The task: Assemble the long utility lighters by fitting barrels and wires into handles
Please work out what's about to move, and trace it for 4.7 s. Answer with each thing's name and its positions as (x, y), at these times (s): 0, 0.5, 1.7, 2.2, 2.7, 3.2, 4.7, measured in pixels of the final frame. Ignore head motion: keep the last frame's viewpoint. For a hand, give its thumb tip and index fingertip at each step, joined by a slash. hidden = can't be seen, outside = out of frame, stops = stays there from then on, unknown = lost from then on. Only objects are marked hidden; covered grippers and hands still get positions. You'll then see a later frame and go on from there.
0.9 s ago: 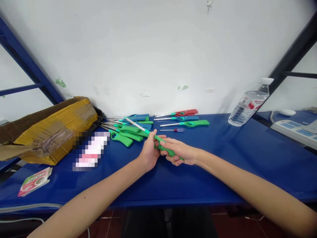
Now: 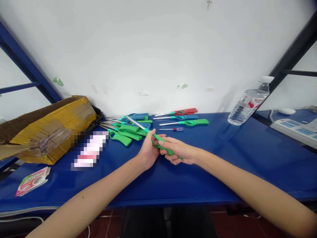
left hand: (155, 130)/(165, 135) (155, 129)/(165, 134) (158, 123)/(159, 130) (152, 120)/(155, 128) (155, 125)/(159, 132) (154, 128)/(160, 134) (153, 130)/(160, 136)
right hand: (156, 141)/(158, 145) (156, 139)/(157, 143) (166, 144)/(165, 150) (162, 138)/(158, 142) (160, 140)/(161, 141) (161, 137)/(163, 143) (158, 140)/(159, 143)

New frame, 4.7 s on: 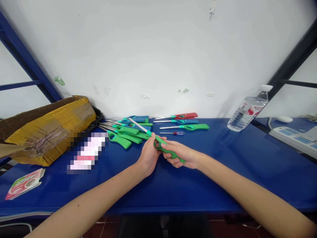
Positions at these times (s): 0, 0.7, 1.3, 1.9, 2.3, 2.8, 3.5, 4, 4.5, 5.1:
green utility lighter: (157, 138) (157, 139) (157, 139) (156, 139) (156, 138) (156, 139) (157, 139) (147, 129) (123, 122) (126, 121)
left hand: (154, 133)/(161, 139) (156, 131)/(160, 139) (157, 131)/(161, 139) (151, 133)/(159, 137) (152, 133)/(160, 138) (152, 134)/(159, 139) (153, 133)/(160, 139) (145, 119)/(149, 125) (122, 121)/(122, 116) (123, 121)/(124, 117)
right hand: (159, 143)/(159, 147) (161, 140)/(161, 148) (159, 139)/(160, 149) (161, 141)/(162, 148) (163, 141)/(164, 148) (162, 141)/(164, 149) (162, 141)/(165, 150) (163, 142)/(162, 137) (160, 149)/(156, 151) (165, 143)/(161, 146)

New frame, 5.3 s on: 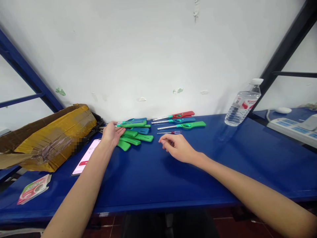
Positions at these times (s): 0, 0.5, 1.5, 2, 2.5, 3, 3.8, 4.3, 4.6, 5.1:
green utility lighter: (184, 126) (185, 126) (186, 126) (175, 134) (163, 147) (158, 136) (158, 144) (161, 146) (161, 147) (161, 144)
small screwdriver with red and purple handle: (171, 133) (171, 133) (171, 133) (171, 133) (171, 133) (171, 133) (171, 133) (172, 133) (173, 133) (177, 126)
left hand: (119, 124)/(119, 121) (127, 123)/(124, 122) (161, 145)/(163, 143) (156, 137)/(160, 132) (166, 158)/(166, 139) (157, 139)/(156, 136) (157, 146)/(159, 143) (163, 150)/(162, 143) (164, 152)/(162, 148) (161, 143)/(162, 143)
right hand: (163, 143)/(160, 146) (187, 123)/(186, 122) (187, 130)/(190, 126) (181, 143)/(181, 134) (168, 156)/(164, 146) (175, 136)/(173, 133) (175, 144)/(172, 137) (180, 134)/(177, 131) (179, 133)/(178, 133) (181, 124)/(182, 123)

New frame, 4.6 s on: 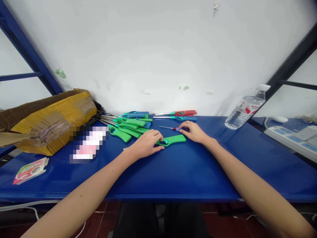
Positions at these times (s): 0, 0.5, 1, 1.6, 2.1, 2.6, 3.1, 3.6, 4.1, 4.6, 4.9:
small screwdriver with red and purple handle: (173, 129) (179, 123) (195, 121) (192, 125) (194, 121) (193, 122) (193, 121) (193, 121) (190, 123) stops
left hand: (163, 147)/(162, 143) (162, 138)/(162, 138) (162, 141)/(162, 134) (161, 143)/(163, 137) (162, 144)/(163, 139) (163, 144)/(163, 139) (163, 145)/(163, 140) (163, 145)/(163, 139) (163, 145)/(166, 137) stops
right hand: (180, 130)/(178, 130) (183, 121)/(184, 120) (203, 105)/(199, 109) (195, 108)/(191, 116) (196, 108)/(189, 115) (194, 109)/(187, 117) (194, 109)/(188, 117) (195, 109)/(188, 116) (188, 113)/(190, 124) (192, 109)/(188, 117) (197, 106)/(190, 118)

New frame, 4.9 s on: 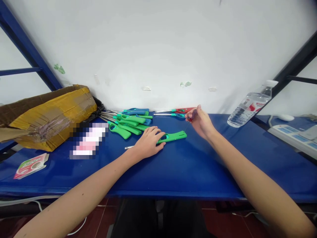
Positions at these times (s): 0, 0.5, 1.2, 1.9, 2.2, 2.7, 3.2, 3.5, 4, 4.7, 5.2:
green utility lighter: (162, 138) (161, 138) (163, 140) (168, 141) (161, 134) (156, 131) (158, 136) stops
small screwdriver with red and purple handle: (191, 119) (192, 120) (193, 122) (194, 128) (192, 119) (191, 119) (189, 120) (192, 119) (188, 119) (189, 120) (191, 121)
left hand: (164, 143)/(166, 135) (164, 143)/(166, 134) (165, 144)/(167, 136) (166, 145)/(165, 143) (161, 138)/(160, 136) (156, 135)/(157, 131) (159, 138)/(167, 135) (159, 139)/(168, 136) (159, 139)/(169, 137) (159, 140)/(170, 138) (160, 141)/(170, 140)
right hand: (198, 103)/(192, 115) (195, 107)/(193, 116) (199, 103)/(197, 119) (199, 106)/(195, 124) (197, 106)/(190, 115) (200, 102)/(195, 118) (196, 105)/(190, 114) (203, 102)/(196, 117) (195, 106)/(191, 112) (197, 102)/(193, 115) (203, 101)/(196, 113)

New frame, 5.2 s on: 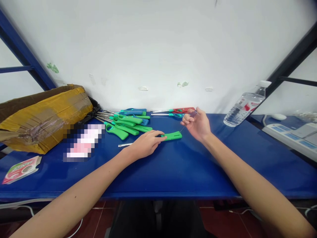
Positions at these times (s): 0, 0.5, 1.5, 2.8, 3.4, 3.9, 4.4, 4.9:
right hand: (199, 101)/(192, 113) (198, 102)/(193, 117) (193, 104)/(193, 114) (194, 107)/(191, 114) (197, 102)/(194, 114) (200, 100)/(197, 117) (193, 101)/(193, 114) (193, 104)/(192, 111)

